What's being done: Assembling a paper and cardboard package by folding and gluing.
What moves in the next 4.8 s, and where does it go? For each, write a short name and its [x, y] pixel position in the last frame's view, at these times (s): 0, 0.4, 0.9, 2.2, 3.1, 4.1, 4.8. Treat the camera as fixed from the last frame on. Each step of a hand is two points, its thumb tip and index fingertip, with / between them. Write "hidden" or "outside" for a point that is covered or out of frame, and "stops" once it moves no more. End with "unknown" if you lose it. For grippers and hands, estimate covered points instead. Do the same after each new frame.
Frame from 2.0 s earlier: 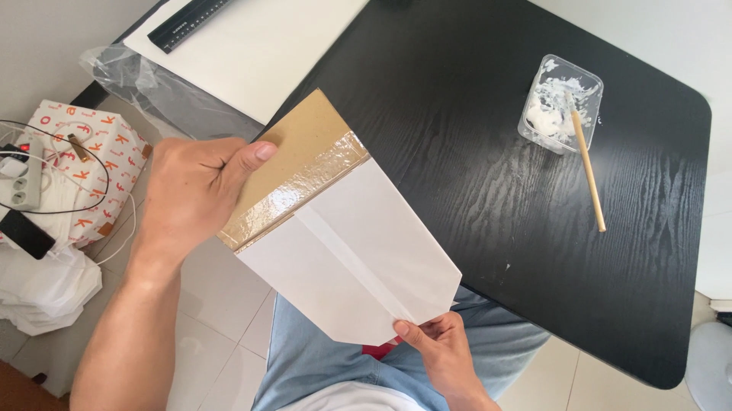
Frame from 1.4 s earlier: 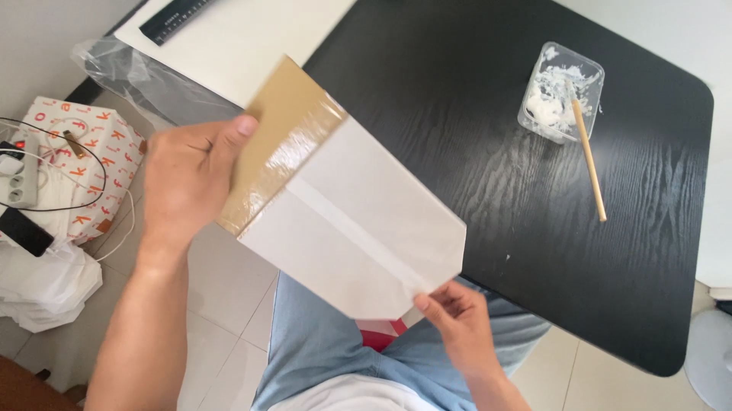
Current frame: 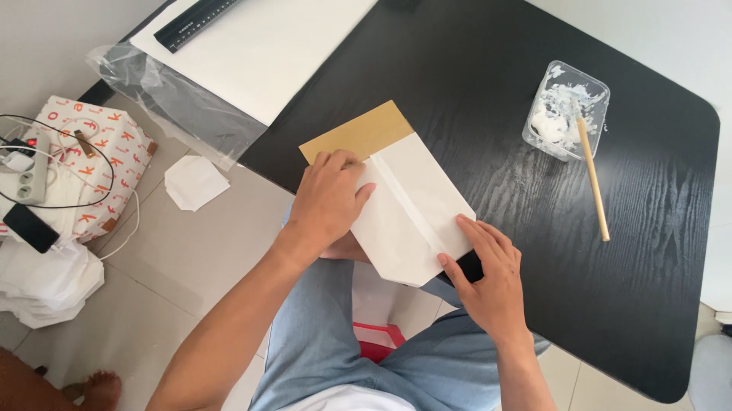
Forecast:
brown cardboard template: [360, 132] [398, 133] [398, 133] [398, 133] [398, 133] [398, 133] [387, 140]
folded white paper bag: [409, 210] [412, 218] [412, 218] [412, 218] [412, 218] [412, 218] [402, 228]
left hand: [368, 188]/[361, 170] [381, 181]/[369, 154] [380, 166]/[372, 149] [377, 160]/[382, 150] [372, 158]/[377, 146] [374, 163]/[374, 148] [373, 151]/[357, 125]
right hand: [439, 256]/[457, 221] [444, 255]/[462, 221] [446, 254]/[466, 220] [450, 253]/[471, 219] [459, 248]/[471, 217] [456, 251]/[473, 217] [456, 252]/[461, 227]

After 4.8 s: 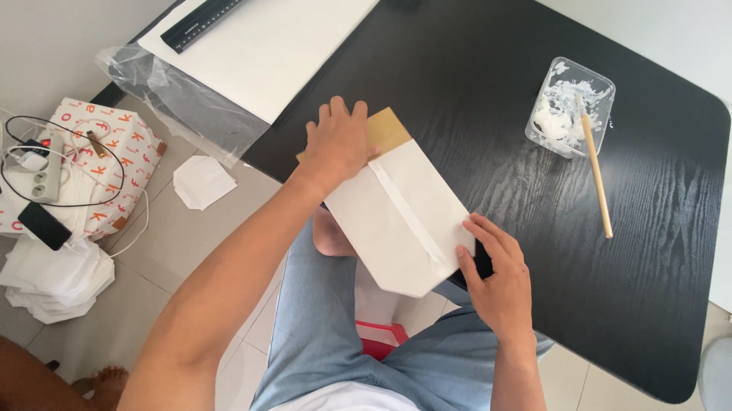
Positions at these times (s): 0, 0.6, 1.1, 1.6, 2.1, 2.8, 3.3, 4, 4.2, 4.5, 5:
brown cardboard template: [384, 131] [350, 144] [325, 155] [288, 166] [242, 175] [438, 130] stops
folded white paper bag: [400, 219] [419, 202] [408, 213] [370, 251] [491, 275] [496, 160] outside outside outside outside outside
black ruler: [201, 23] [201, 23] [201, 23] [201, 23] [201, 23] [201, 23] [201, 23] outside outside outside outside
left hand: [375, 147]/[360, 121] [355, 114]/[343, 127] [313, 128]/[284, 139] [272, 135]/[236, 153] [104, 64]/[99, 114] [351, 116]/[366, 107] outside outside outside outside [249, 15]/[243, 8]
right hand: [458, 247]/[463, 222] [481, 248]/[478, 238] [467, 275]/[461, 263] [437, 325]/[428, 306] [557, 334]/[559, 315] [598, 171]/[600, 160] outside outside outside outside outside

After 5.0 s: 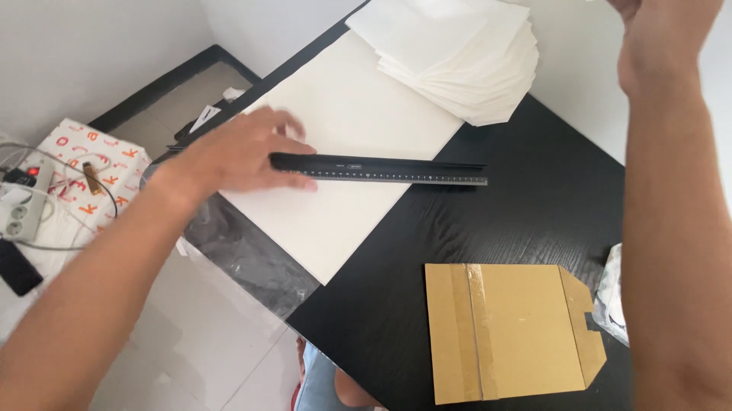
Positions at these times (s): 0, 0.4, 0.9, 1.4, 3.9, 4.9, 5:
folded white paper bag: [519, 1] outside [596, 24] [480, 35] [495, 63] [488, 47] [485, 43]
black ruler: [337, 168] [363, 169] stops
left hand: [324, 184]/[313, 158] [426, 83]/[428, 45] [404, 77]/[405, 81] [470, 78]/[488, 67] [497, 47]/[496, 38] [481, 85]/[489, 91] [472, 87]/[486, 92]
right hand: [528, 1]/outside outside outside [519, 20]/[535, 23] [515, 57]/[522, 23] [528, 73]/[550, 49] [537, 81]/[543, 62]

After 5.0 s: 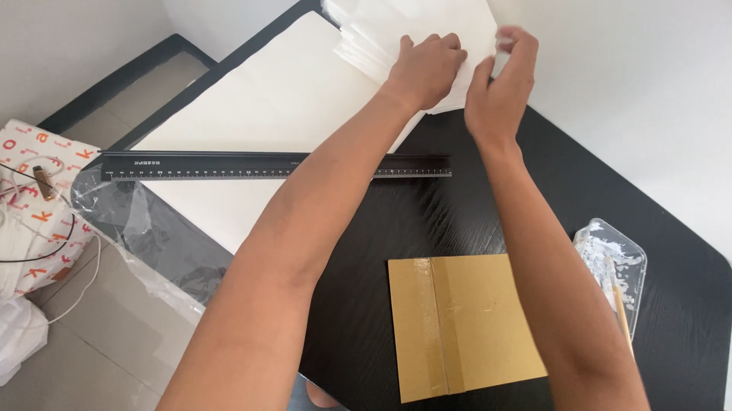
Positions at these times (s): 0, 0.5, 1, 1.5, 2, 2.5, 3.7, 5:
folded white paper bag: [426, 21] [430, 47] stops
black ruler: [272, 166] [262, 163] [376, 81] [467, 34] [445, 33] [458, 34] [513, 92] hidden
thin white paper sheet: hidden hidden hidden hidden hidden hidden [289, 160] [283, 202]
left hand: [433, 72]/[448, 76] [430, 72]/[447, 73] [456, 53]/[465, 52] [426, 16]/[463, 12] [377, 87]/[421, 72] [341, 214]/[347, 190] [279, 263]/[286, 275] [249, 292]/[266, 294]
right hand: [493, 63]/[498, 43] [410, 192]/[382, 176] [505, 151]/[485, 124] [533, 74]/[514, 48] [521, 95]/[508, 67] [526, 80]/[519, 44] [554, 310]/[557, 269] outside

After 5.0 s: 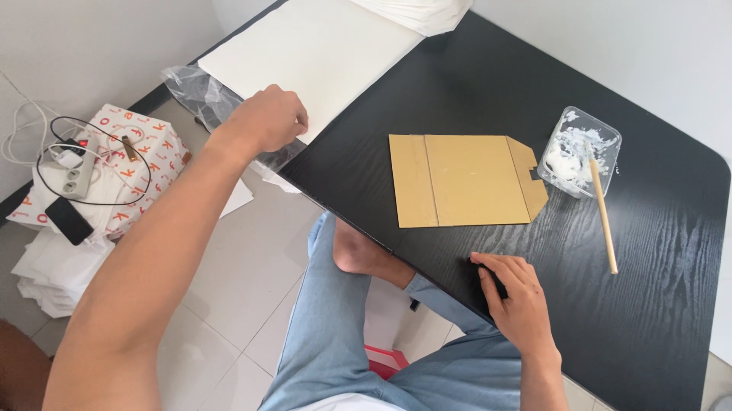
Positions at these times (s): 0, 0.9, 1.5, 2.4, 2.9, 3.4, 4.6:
brown cardboard template: [465, 180] [465, 180] [465, 180] [529, 195] [495, 260] [631, 262] [474, 179]
thin white paper sheet: [309, 57] [394, 164] [418, 176] [420, 173] [422, 172] [432, 180] [415, 205]
clear plastic glue tub: [580, 153] [580, 153] [583, 147] [609, 140] stops
wooden glue brush: [604, 213] [604, 213] [599, 221] [639, 213] stops
left hand: [288, 124]/[299, 135] [439, 274]/[434, 268] [433, 239]/[437, 219] [403, 282]/[417, 227] [384, 281]/[403, 202] [419, 266]/[420, 220] [410, 221]/[412, 214]
right hand: [481, 272]/[472, 257] [535, 243]/[539, 216] [554, 154]/[620, 106] [486, 276]/[518, 213] [511, 338]/[508, 319] [557, 378]/[540, 363] [451, 152]/[451, 129]

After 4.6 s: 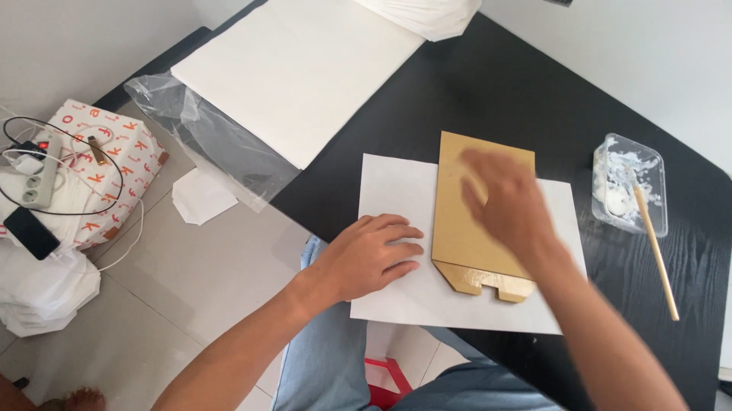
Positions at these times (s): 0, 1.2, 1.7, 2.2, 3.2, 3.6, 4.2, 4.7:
black ruler: [560, 2] outside [271, 20] outside [285, 46] stops
thin white paper sheet: [429, 245] [429, 245] [429, 245] [429, 245] [429, 245] [431, 257] [424, 255] [415, 238]
left hand: [418, 266]/[420, 254] [325, 127]/[338, 129] [314, 19]/outside [287, 34]/outside [368, 61]/[376, 28] [438, 240]/[443, 214] [442, 216]/[440, 200] [425, 207]/[426, 192]
right hand: [462, 183]/[462, 158] outside [353, 187]/[363, 102] [487, 211]/[498, 169] [483, 212]/[486, 181] [493, 210]/[495, 203] [505, 235]/[516, 210] [526, 218]/[529, 196]

